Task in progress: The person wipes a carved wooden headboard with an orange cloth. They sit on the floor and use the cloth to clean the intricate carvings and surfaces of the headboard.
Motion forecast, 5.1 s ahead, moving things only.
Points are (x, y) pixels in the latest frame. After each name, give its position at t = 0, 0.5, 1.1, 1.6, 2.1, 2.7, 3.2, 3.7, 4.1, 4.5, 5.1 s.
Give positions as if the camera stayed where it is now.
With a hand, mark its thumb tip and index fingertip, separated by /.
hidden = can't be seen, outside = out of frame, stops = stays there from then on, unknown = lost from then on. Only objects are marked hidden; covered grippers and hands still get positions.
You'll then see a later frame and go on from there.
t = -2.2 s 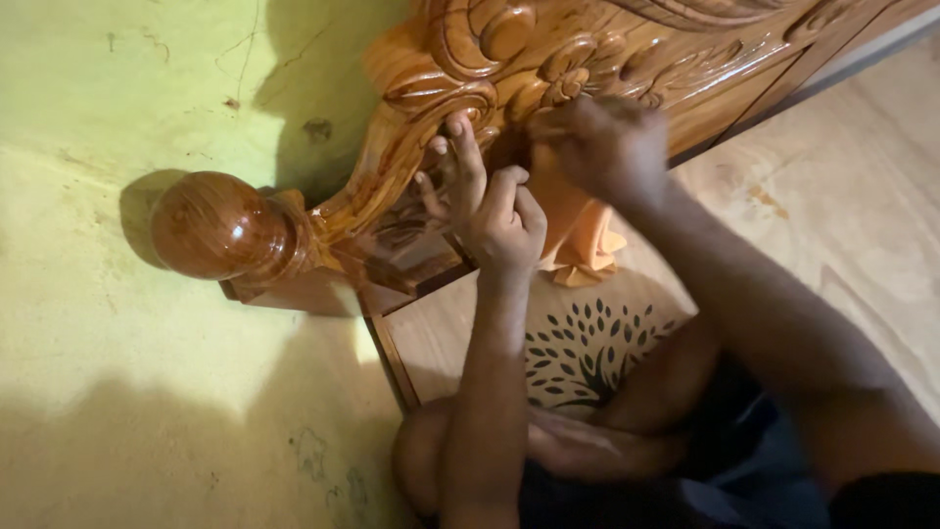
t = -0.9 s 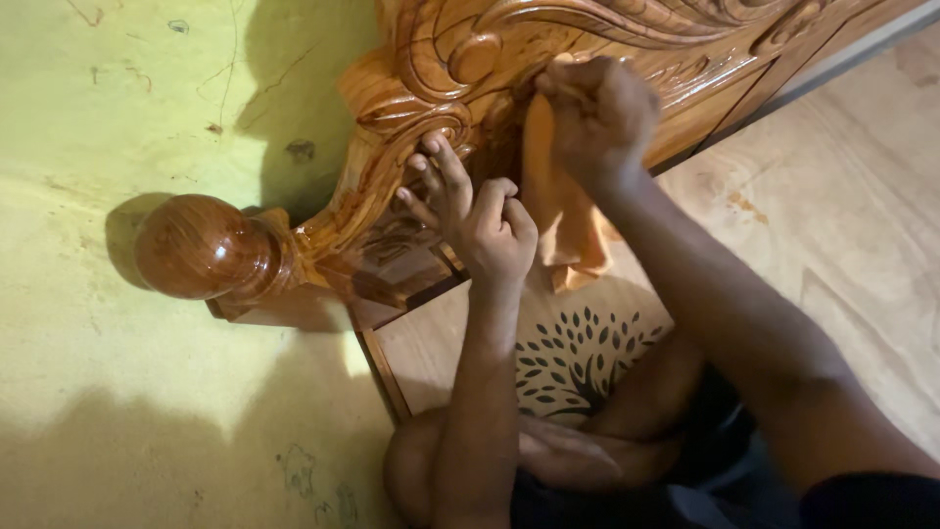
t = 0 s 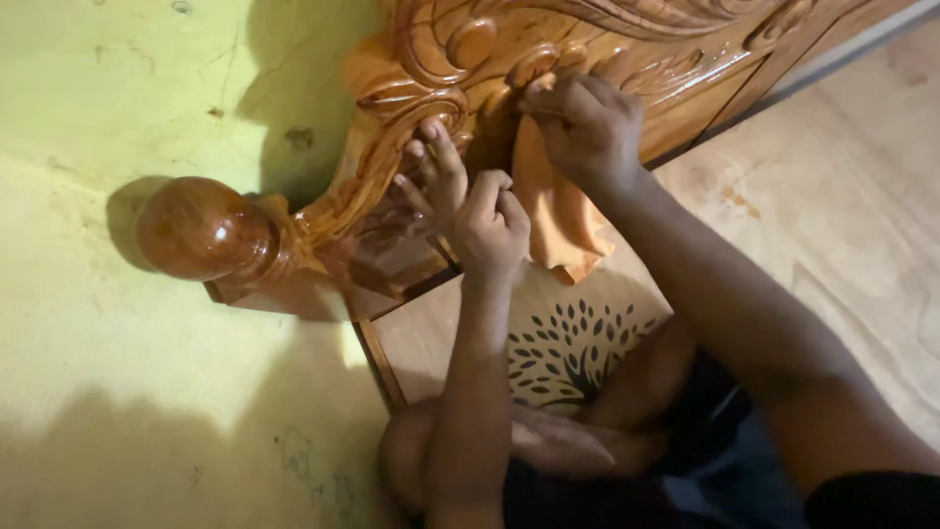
orange cloth: (558, 217) (567, 232) (564, 187) (560, 174) (564, 182) (567, 202) (575, 200) (583, 197) (582, 203) (546, 233) (526, 230)
left hand: (492, 181)/(507, 191) (491, 187)/(505, 194) (545, 174)/(532, 154) (511, 143)/(500, 136) (493, 138)/(494, 151) (502, 147)/(507, 178) (511, 115)/(507, 147) (508, 118)/(514, 152) (523, 133)/(527, 139) (503, 186)/(497, 208) (498, 213)/(481, 201)
right hand: (525, 95)/(536, 101) (547, 140)/(559, 146) (568, 180)/(562, 162) (641, 102)/(636, 93) (701, 102)/(691, 101) (712, 85)/(701, 86) (712, 83)/(699, 84) (710, 86)/(694, 89) (706, 87)/(690, 90) (678, 95)/(663, 98) (552, 216)/(530, 224)

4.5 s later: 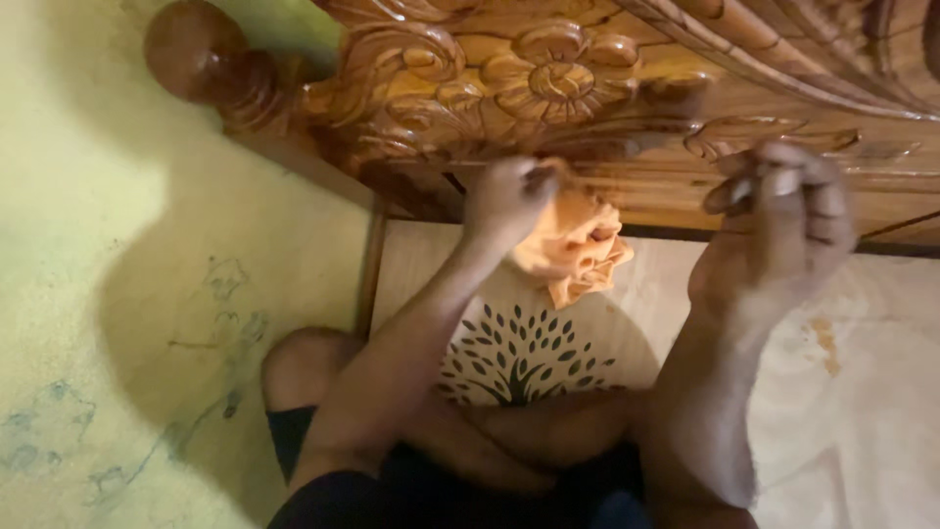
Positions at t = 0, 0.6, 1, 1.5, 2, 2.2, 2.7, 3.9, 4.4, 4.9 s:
orange cloth: (570, 240) (528, 219) (602, 166) (607, 159) (574, 167) (547, 181) outside hidden (354, 96) (428, 31)
left hand: (557, 168)/(541, 186) (505, 183)/(504, 164) (489, 175)/(484, 162) (465, 156)/(421, 90) (461, 160)/(421, 88) (462, 163)/(423, 85) (412, 156)/(387, 71) (343, 149)/(315, 61) (300, 146)/(305, 54) (364, 156)/(305, 62)
right hand: (777, 174)/(760, 168) (562, 221)/(549, 219) (608, 176)/(624, 157) (604, 159)/(609, 144) (563, 169)/(561, 157) (567, 168)/(567, 131) (440, 86)/outside unknown

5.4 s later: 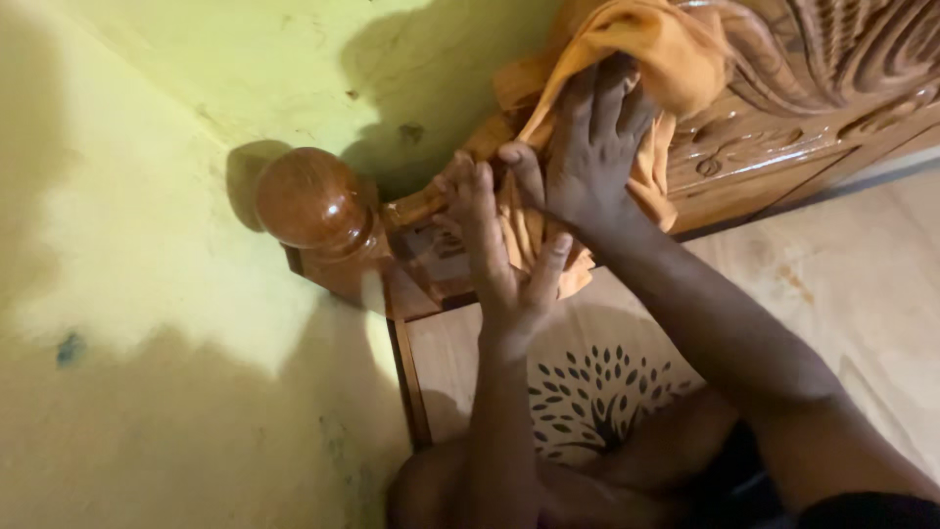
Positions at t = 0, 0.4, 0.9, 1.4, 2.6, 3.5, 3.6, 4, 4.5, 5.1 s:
orange cloth: (639, 81) (638, 109) (637, 83) (607, 100) (607, 191) (614, 186) (646, 153) (624, 204) (666, 163) (630, 174)
left hand: (562, 231)/(477, 172) (567, 228)/(481, 173) (565, 239)/(484, 173) (553, 231)/(465, 171) (559, 229)/(469, 169) (575, 0)/outside outside outside outside outside
right hand: (527, 160)/(583, 93) (537, 180)/(593, 117) (538, 162)/(583, 79) (518, 163)/(542, 82) (552, 224)/(581, 130) (582, 98)/(567, 22) (628, 104)/(599, 20) (547, 60)/(547, 12) outside outside

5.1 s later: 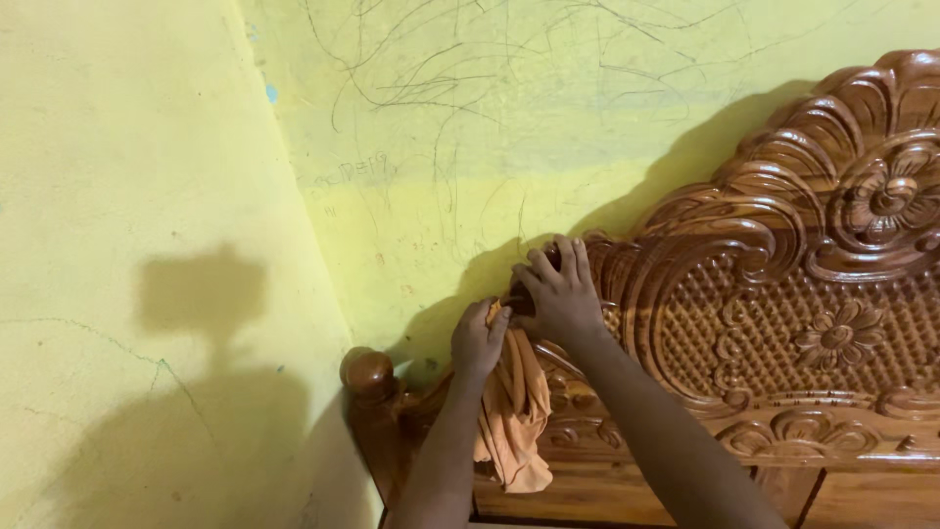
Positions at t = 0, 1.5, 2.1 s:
orange cloth: (514, 404) (478, 331) (485, 349)
left hand: (507, 308)/(495, 298) (483, 304)/(470, 279) (508, 281)/(499, 262)
right hand: (516, 321)/(520, 263) (579, 263)/(589, 255) (585, 264)/(595, 264)

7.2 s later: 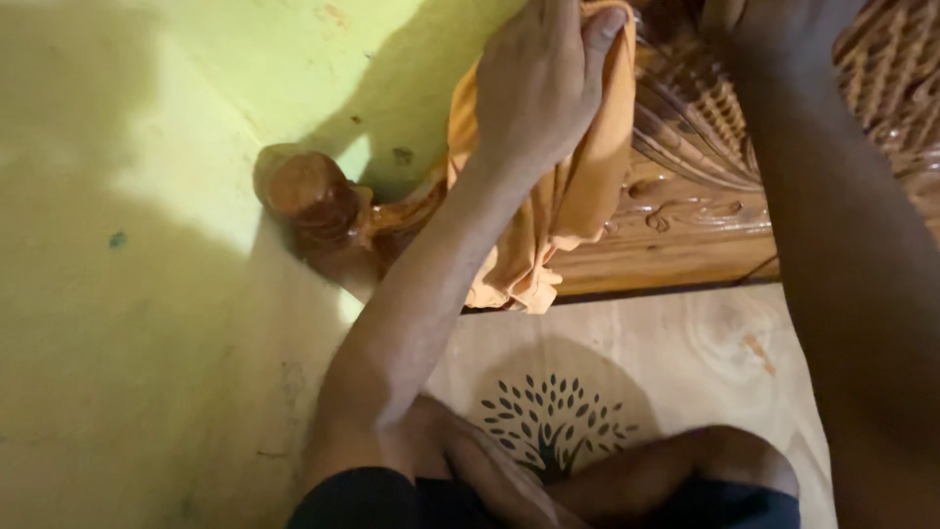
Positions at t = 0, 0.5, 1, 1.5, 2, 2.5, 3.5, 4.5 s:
orange cloth: (566, 191) (560, 174) (562, 181) (547, 183) (558, 174) (604, 161) (642, 179) (644, 190)
left hand: (619, 11)/outside (592, 22)/outside (603, 40)/outside (618, 55)/(560, 21) (597, 74)/(549, 40) (616, 73)/outside (656, 68)/outside (633, 98)/(594, 2)

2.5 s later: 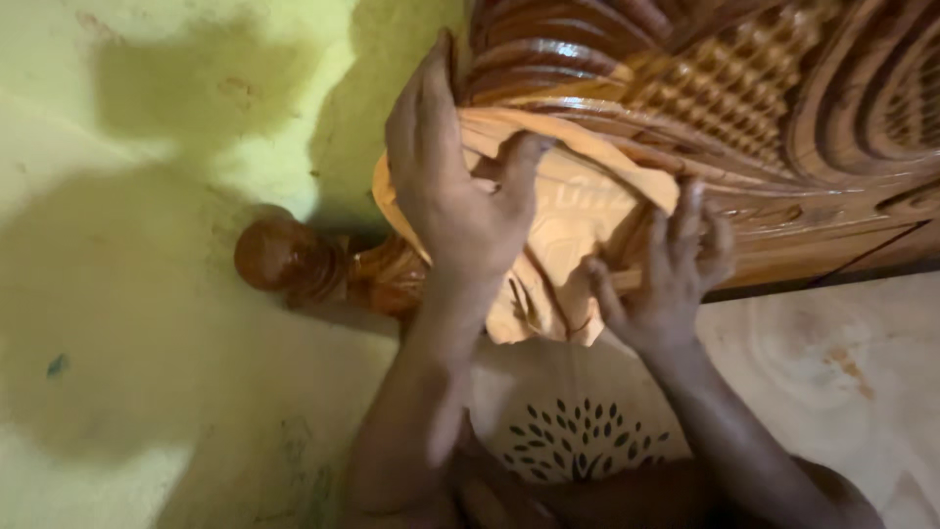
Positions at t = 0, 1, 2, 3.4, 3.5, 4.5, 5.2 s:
orange cloth: (566, 217) (616, 233) (636, 236) (688, 222) (686, 220) (703, 227) (750, 229)
left hand: (547, 127)/(445, 50) (561, 135)/(431, 49) (598, 136)/(462, 82) (649, 116)/(546, 37) (626, 121)/(497, 32) (611, 197)/(556, 128) (677, 144)/(722, 117)
right hand: (591, 253)/(662, 199) (613, 267)/(706, 202) (595, 261)/(692, 211) (686, 250)/(759, 211) (682, 252)/(751, 211) (704, 250)/(763, 212) (711, 240)/(781, 205)

